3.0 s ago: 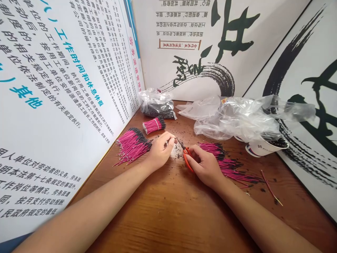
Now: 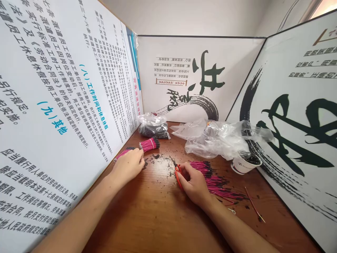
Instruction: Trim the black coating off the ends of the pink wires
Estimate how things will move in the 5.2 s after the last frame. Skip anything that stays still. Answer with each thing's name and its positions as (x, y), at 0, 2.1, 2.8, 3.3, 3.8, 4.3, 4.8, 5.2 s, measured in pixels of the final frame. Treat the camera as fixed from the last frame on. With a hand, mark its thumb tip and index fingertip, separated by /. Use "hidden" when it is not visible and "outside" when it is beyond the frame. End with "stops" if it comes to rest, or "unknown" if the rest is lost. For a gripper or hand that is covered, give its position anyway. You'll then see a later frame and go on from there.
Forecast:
pink wire with black tip: hidden hidden (171, 161) (171, 163) (167, 159) (164, 158) stops
right hand: (176, 173)/(178, 176) (178, 174)/(179, 175) (180, 167)/(182, 170) (178, 171)/(179, 168) (176, 172)/(178, 170) (176, 172)/(175, 163) (176, 174)/(173, 166) (175, 175)/(172, 167)

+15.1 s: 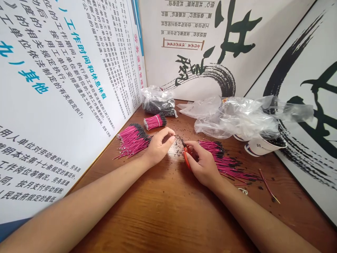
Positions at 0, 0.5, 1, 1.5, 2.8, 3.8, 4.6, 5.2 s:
orange-handled scissors: (185, 149) (184, 150) (184, 150) (191, 146) (202, 139) (187, 148) stops
left hand: (175, 137)/(174, 139) (175, 137)/(175, 139) (175, 137)/(175, 140) (171, 142)/(168, 146) (192, 155)/(192, 153) (174, 136)/(176, 140) stops
right hand: (185, 153)/(182, 146) (185, 153)/(180, 146) (184, 153)/(181, 146) (191, 147)/(190, 141) (201, 141)/(201, 133) (187, 153)/(184, 145) stops

